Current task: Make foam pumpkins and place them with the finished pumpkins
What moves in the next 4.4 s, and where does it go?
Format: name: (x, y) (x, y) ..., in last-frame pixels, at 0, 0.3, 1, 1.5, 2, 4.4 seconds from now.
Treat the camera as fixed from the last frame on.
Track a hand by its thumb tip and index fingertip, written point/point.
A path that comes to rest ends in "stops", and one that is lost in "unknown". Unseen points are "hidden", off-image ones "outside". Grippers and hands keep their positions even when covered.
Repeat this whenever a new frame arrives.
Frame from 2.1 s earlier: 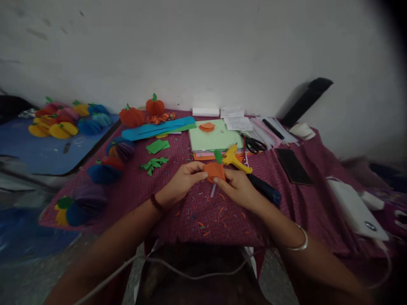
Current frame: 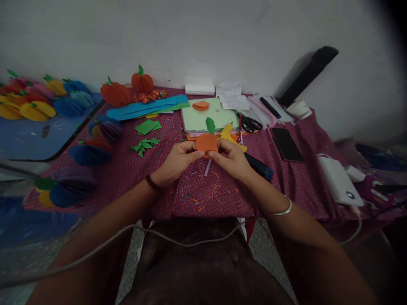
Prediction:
orange foam pumpkin with green stem: (207, 143) (204, 143) (203, 150) (194, 146) (198, 148) (206, 142)
left hand: (206, 153)/(205, 154) (205, 152)/(205, 146) (201, 155)/(197, 147) (201, 153)/(198, 148) (199, 151)/(197, 143) unknown
right hand: (207, 152)/(214, 155) (207, 152)/(215, 157) (212, 160)/(212, 144) (212, 164)/(202, 153) (211, 164)/(199, 155) (207, 155)/(197, 145)

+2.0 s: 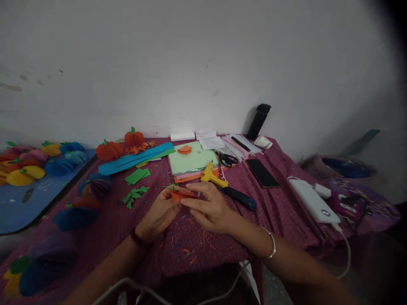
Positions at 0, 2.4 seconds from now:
orange foam pumpkin with green stem: (181, 195) (189, 187)
right hand: (194, 208)/(182, 203) (191, 199)/(182, 191)

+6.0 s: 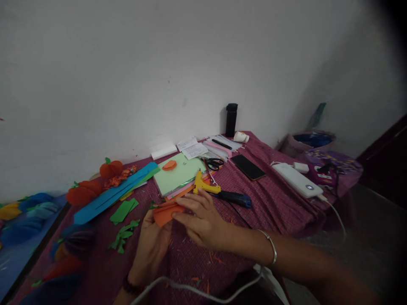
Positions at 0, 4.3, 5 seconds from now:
orange foam pumpkin with green stem: (167, 213) (175, 207) (176, 207)
right hand: (188, 222)/(174, 216) (262, 200)/(252, 197) (234, 167)/(230, 168)

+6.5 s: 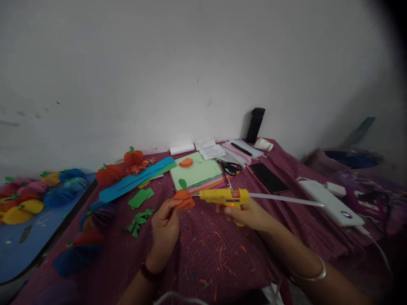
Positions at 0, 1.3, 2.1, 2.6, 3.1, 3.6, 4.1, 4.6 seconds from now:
yellow hot glue gun: (226, 197) (221, 207) (226, 205) (225, 203) (223, 203) (227, 201) stops
right hand: (223, 209)/(218, 209) (216, 219)/(222, 214) (221, 218)/(222, 213) (224, 216)/(218, 213) (224, 213)/(220, 218) (228, 211)/(222, 216) (228, 211)/(220, 212) (230, 214)/(223, 216)

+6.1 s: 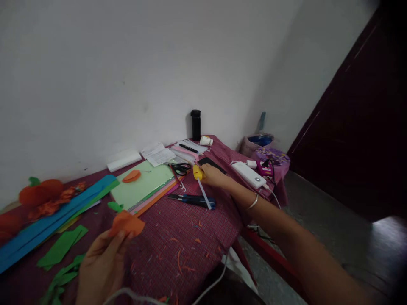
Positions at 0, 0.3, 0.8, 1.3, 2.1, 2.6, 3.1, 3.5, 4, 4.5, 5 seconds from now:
orange foam pumpkin with green stem: hidden (127, 231) (125, 243) (130, 245) (137, 240) (144, 234) (130, 227) (127, 230) (132, 230) (125, 232) (134, 233)
yellow hot glue gun: (198, 173) (196, 183) (196, 184) (196, 184) (196, 184) (196, 184) (196, 184) (195, 184) (169, 213) (166, 216) (169, 212)
right hand: (199, 181)/(202, 173) (200, 187)/(199, 182) (132, 241)/(137, 229) (136, 255)/(140, 229) (137, 243)/(143, 229) (142, 229)/(148, 229) (177, 192)/(175, 185) (202, 189)/(196, 182) (174, 222)/(168, 201) (168, 226)/(165, 208) (170, 224)/(166, 207)

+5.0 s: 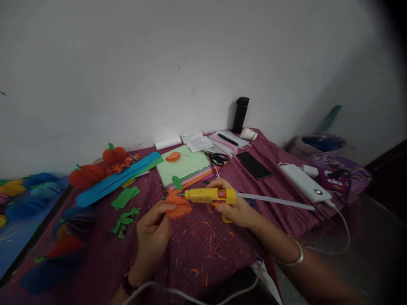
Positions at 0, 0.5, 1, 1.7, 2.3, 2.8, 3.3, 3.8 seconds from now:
orange foam pumpkin with green stem: (177, 204) (156, 196) (166, 198) (173, 211) (176, 205) stops
yellow hot glue gun: (213, 196) (217, 192) (214, 186) (211, 180) stops
left hand: (173, 212)/(175, 209) (156, 204)/(150, 201) (163, 204)/(158, 201) (168, 216)/(171, 215) (171, 214)/(172, 210) (176, 211)/(172, 207) stops

